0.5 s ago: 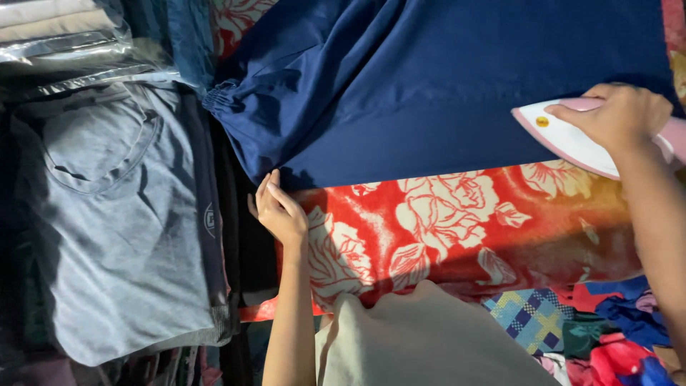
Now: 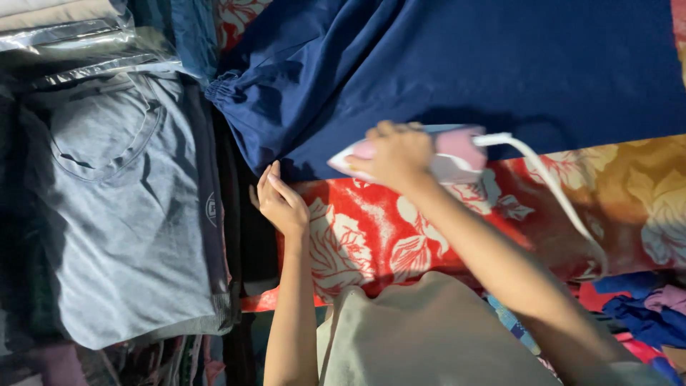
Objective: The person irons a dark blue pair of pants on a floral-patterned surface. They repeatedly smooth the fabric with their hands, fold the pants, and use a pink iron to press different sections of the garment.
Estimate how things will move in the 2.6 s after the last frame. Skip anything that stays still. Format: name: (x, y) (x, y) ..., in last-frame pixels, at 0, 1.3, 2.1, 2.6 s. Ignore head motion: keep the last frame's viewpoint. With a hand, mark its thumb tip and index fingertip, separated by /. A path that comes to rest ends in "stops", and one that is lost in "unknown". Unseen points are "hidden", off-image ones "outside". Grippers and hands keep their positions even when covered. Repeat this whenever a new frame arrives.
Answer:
pink and white iron: (416, 154) (380, 172) (609, 138) (608, 124)
left hand: (272, 178)/(278, 162) (273, 187)/(274, 169) (483, 146)/(463, 116) (485, 145)/(464, 116)
right hand: (349, 163)/(375, 144) (311, 191)/(332, 170) (536, 143)/(569, 126) (533, 116)/(565, 104)

